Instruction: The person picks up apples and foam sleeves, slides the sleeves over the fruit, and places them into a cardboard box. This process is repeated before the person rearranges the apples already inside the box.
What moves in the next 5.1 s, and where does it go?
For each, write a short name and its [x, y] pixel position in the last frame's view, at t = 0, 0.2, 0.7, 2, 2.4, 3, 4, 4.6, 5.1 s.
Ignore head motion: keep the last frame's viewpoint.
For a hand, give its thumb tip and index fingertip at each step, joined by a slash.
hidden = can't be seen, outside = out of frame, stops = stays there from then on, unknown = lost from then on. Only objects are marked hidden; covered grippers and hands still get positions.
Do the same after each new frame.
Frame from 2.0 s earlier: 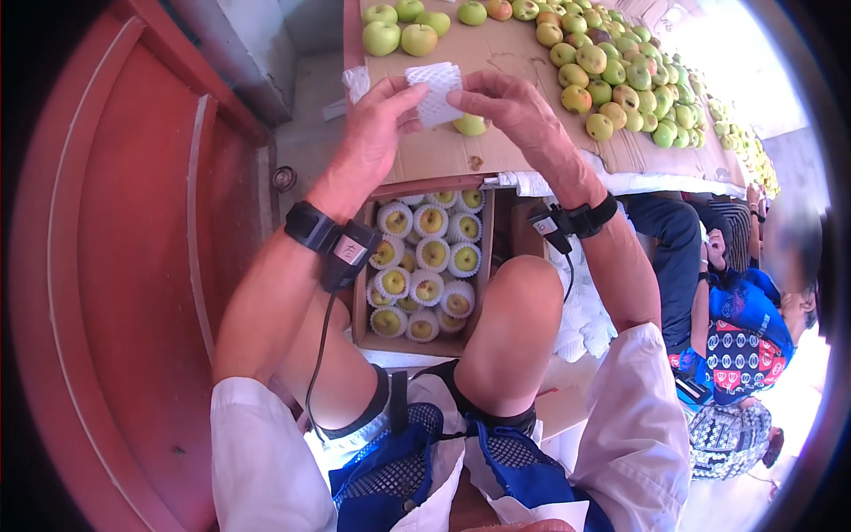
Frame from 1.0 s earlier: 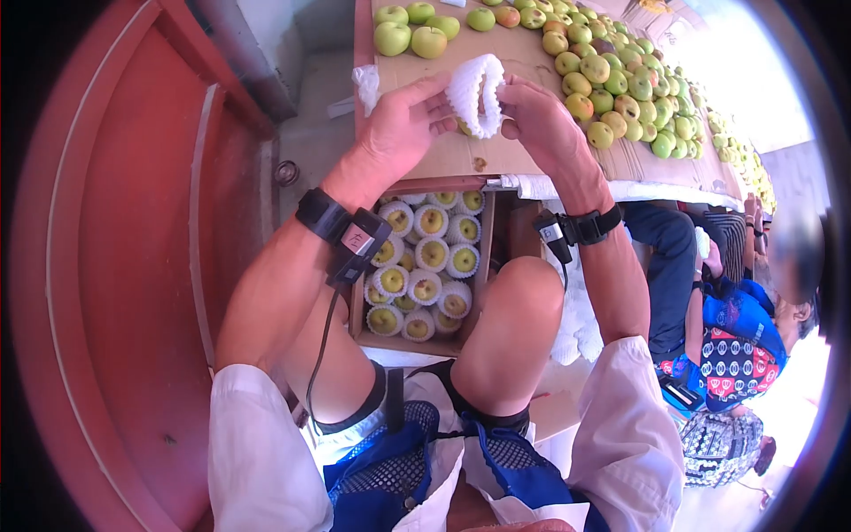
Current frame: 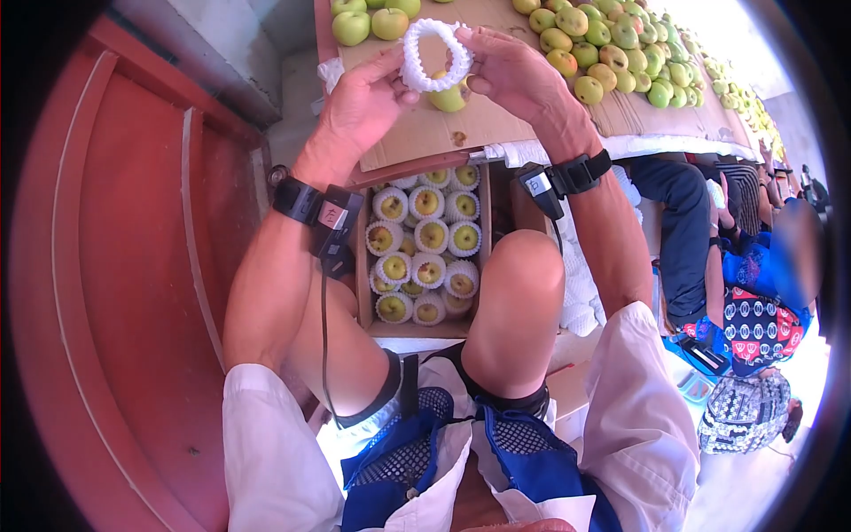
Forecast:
white foam net sleeve: [435, 56] [423, 53] [390, 46] [400, 61] [421, 66] [436, 75] [436, 111] [436, 108] [441, 103]
yellow-green apple: [449, 96] [449, 96] [445, 91] [433, 110] [433, 118] [433, 118] [434, 102] [435, 98] [437, 92]
left hand: [395, 49]/[409, 41] [389, 43]/[402, 37] [356, 42]/[368, 35] [369, 53]/[380, 42] [385, 53]/[409, 43] [397, 66]/[420, 59] [400, 98]/[404, 96] [399, 94]/[401, 95] [402, 96]/[411, 91]
right hand: [464, 31]/[451, 44] [461, 48]/[456, 48] [444, 113]/[452, 69] [439, 134]/[428, 85] [461, 60]/[440, 67] [467, 53]/[451, 57] [463, 89]/[459, 95] [467, 85]/[456, 90] [471, 78]/[458, 79]

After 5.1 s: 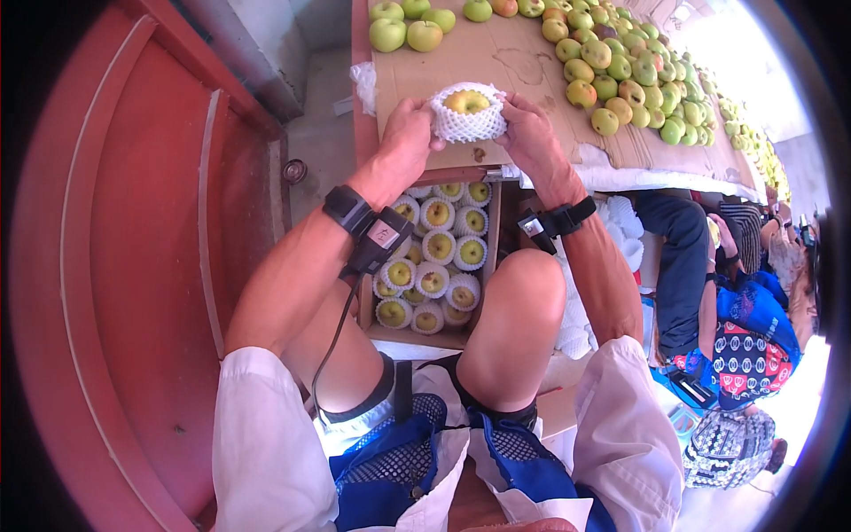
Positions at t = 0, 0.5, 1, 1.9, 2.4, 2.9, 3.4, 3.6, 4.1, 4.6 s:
white foam net sleeve: [468, 118] [470, 108] [494, 118] [497, 125] [501, 119] [470, 91] [474, 94] [476, 95] [476, 98] [448, 110]
yellow-green apple: [467, 108] [469, 97] [493, 110] [495, 118] [496, 112] [465, 89] [474, 92] [475, 92] [473, 94] [442, 114]
left hand: [432, 107]/[441, 103] [435, 99]/[444, 95] [451, 121]/[454, 99] [465, 105]/[480, 106] [478, 108]/[488, 105] [445, 90]/[455, 85] [445, 94]/[452, 86] [443, 95]/[452, 87] [440, 96]/[451, 87] [406, 111]/[425, 95]
right hand: [499, 99]/[486, 98] [502, 87]/[491, 87] [514, 86]/[497, 85] [510, 87]/[494, 94] [525, 70]/[509, 70] [509, 84]/[494, 99] [520, 89]/[504, 94] [520, 91]/[504, 93] [519, 102]/[502, 101] [505, 110]/[495, 105]

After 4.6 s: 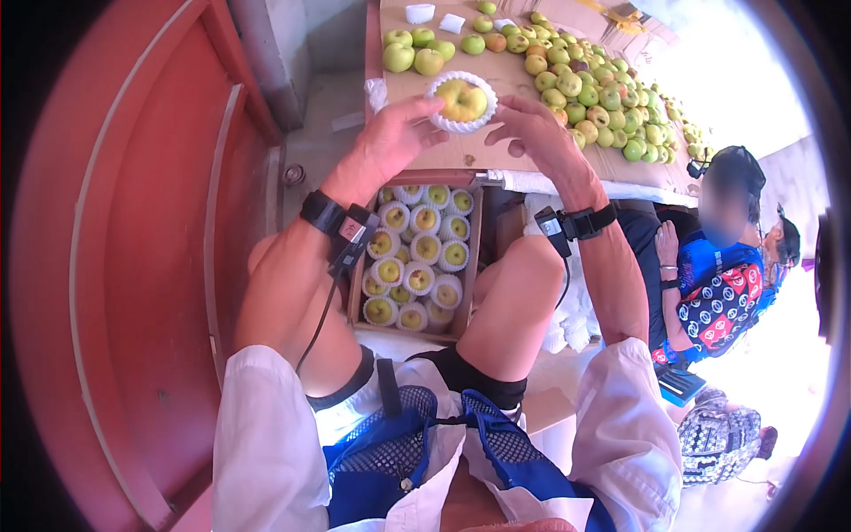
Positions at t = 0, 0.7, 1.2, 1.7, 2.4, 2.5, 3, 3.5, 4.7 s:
white foam net sleeve: [461, 104] [410, 202] [412, 265] [413, 300] [447, 271] [444, 277] [422, 305] [436, 286] [462, 291]
yellow-green apple: [461, 101] [417, 199] [416, 260] [415, 294] [453, 267] [450, 272] [425, 297] [437, 278] [467, 285]
left hand: [433, 99]/[444, 93] [415, 168]/[423, 167] unknown
right hand: [501, 108]/[492, 107] [421, 209]/[419, 154] unknown

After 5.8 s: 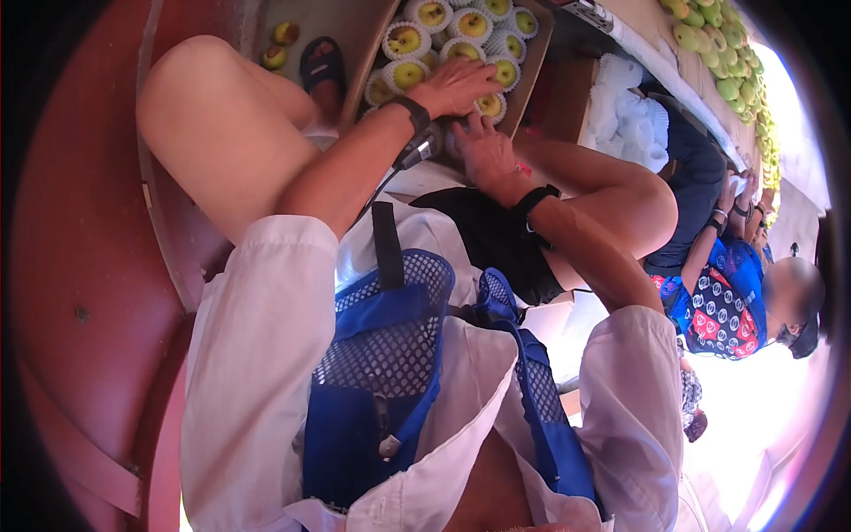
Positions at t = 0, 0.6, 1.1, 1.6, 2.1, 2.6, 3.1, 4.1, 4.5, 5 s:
white foam net sleeve: [457, 141] [465, 143] [503, 151] stops
yellow-green apple: [460, 138] [468, 142] [503, 151] stops
white foam net sleeve: hidden hidden hidden hidden [609, 220] [609, 220] [609, 220] [609, 220] [610, 220] [658, 216]
left hand: [474, 101]/[499, 88] [479, 104]/[502, 94] [486, 95]/[511, 78] [621, 61]/[634, 46] outside outside outside outside outside [678, 25]/[672, 22]
right hand: [467, 149]/[459, 128] [471, 142]/[465, 125] [500, 144]/[496, 114] [677, 207]/[674, 186] [665, 232]/[661, 224] [609, 236]/[612, 234] [598, 228]/[621, 223] [618, 228]/[612, 232] [619, 230]/[611, 232] [661, 230]/[661, 225]

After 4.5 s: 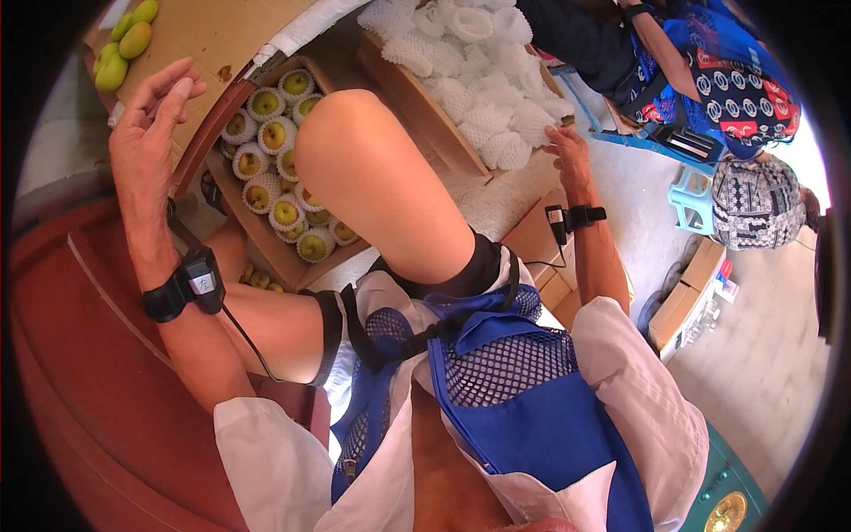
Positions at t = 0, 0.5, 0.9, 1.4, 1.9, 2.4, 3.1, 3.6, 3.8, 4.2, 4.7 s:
white foam net sleeve: [535, 125] [554, 84] [336, 2] [255, 43] [188, 77] [160, 111] [144, 148] [145, 154] [142, 160] [138, 154] [158, 133]
left hand: [183, 83]/[190, 63] [215, 57]/[228, 40] [277, 29]/[293, 23] [232, 57]/[242, 38] [165, 100]/[172, 73] [136, 134]/[140, 99] [125, 167]/[123, 133] [122, 175]/[124, 141] [121, 179]/[125, 146] [119, 187]/[125, 151] [137, 160]/[141, 131]
right hand: [550, 126]/[552, 130] [572, 94]/[570, 87] outside [282, 16]/outside [495, 220]/[498, 218] [475, 242]/[481, 239] [441, 234]/[449, 231] [450, 253]/[458, 250] [479, 279]/[485, 275] [678, 224]/[676, 223] [401, 54]/[362, 52]

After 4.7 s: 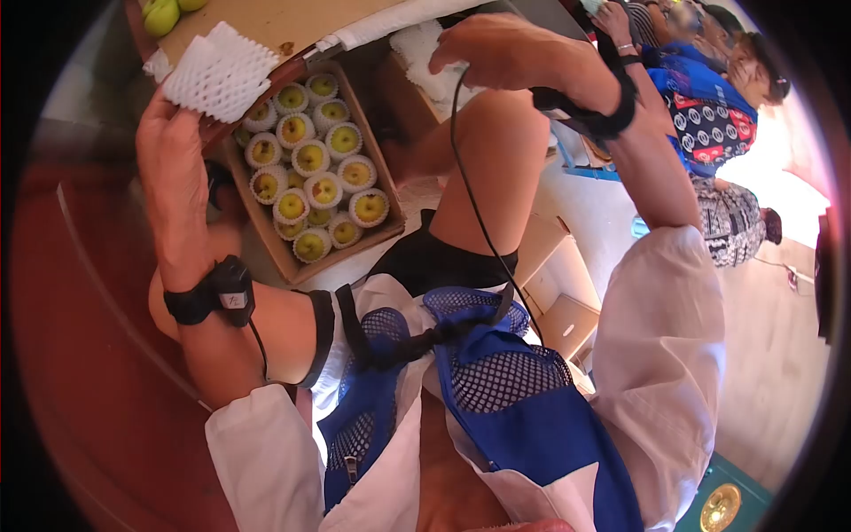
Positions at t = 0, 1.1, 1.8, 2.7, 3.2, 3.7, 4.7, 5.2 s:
white foam net sleeve: [219, 73] outside outside outside outside outside outside outside
yellow-green apple: outside outside outside outside outside outside outside [254, 36]
left hand: [198, 86]/[206, 64] outside outside outside outside outside outside outside
right hand: [475, 66]/[443, 57] outside outside outside outside outside outside [237, 22]/[252, 25]

